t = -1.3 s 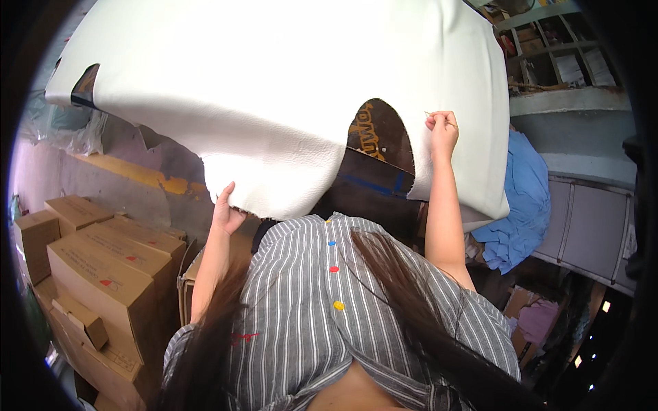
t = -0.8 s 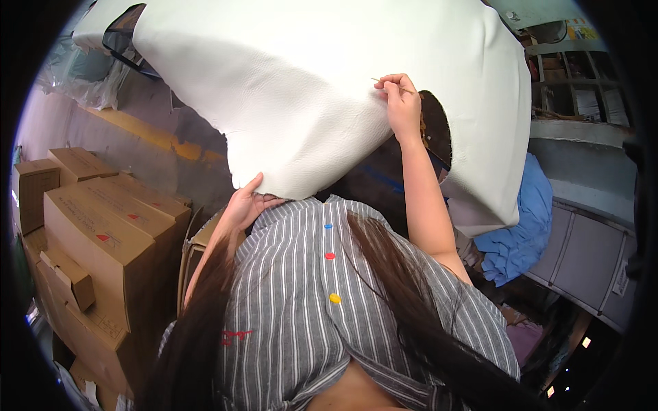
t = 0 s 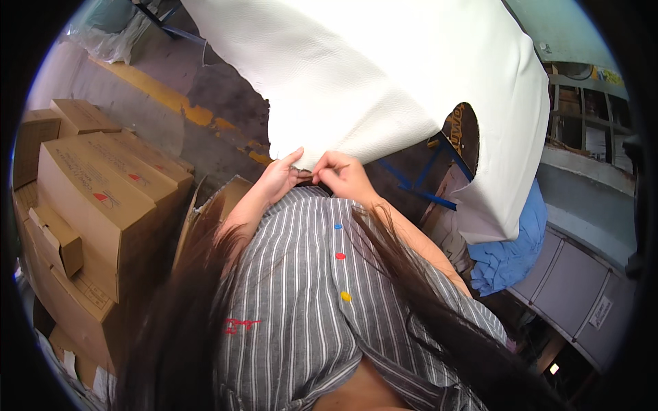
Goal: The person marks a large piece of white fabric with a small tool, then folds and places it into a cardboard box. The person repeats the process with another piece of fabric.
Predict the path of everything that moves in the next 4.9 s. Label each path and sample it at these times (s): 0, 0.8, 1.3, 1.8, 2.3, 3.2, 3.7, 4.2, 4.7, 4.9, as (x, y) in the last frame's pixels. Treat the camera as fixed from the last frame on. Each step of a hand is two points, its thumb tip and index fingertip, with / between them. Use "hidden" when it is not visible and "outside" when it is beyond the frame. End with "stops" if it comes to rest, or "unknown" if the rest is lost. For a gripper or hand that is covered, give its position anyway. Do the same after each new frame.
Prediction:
large white leather sheet: (380, 51) (384, 45) (382, 49) (381, 47) (374, 53) (369, 67) (376, 38) (390, 33) (442, 63) (442, 63)
thin gold marking pen: (311, 173) hidden hidden hidden (356, 107) (387, 134) (452, 98) (454, 97) (476, 117) (507, 160)
left hand: (299, 149)/(313, 153) (305, 148)/(317, 153) (304, 149)/(317, 152) (306, 149)/(316, 156) (301, 152)/(313, 154) (297, 158)/(310, 160) (287, 154)/(295, 156) (288, 146)/(291, 150) (333, 144)/(333, 151) (414, 126)/(412, 131)
right hand: (325, 164)/(322, 166) (300, 100)/(301, 98) (288, 120)/(291, 119) (297, 110)/(299, 109) (349, 103)/(342, 100) (385, 137)/(383, 136) (451, 96)/(445, 95) (452, 91)/(446, 94) (474, 111)/(471, 109) (506, 155)/(505, 151)

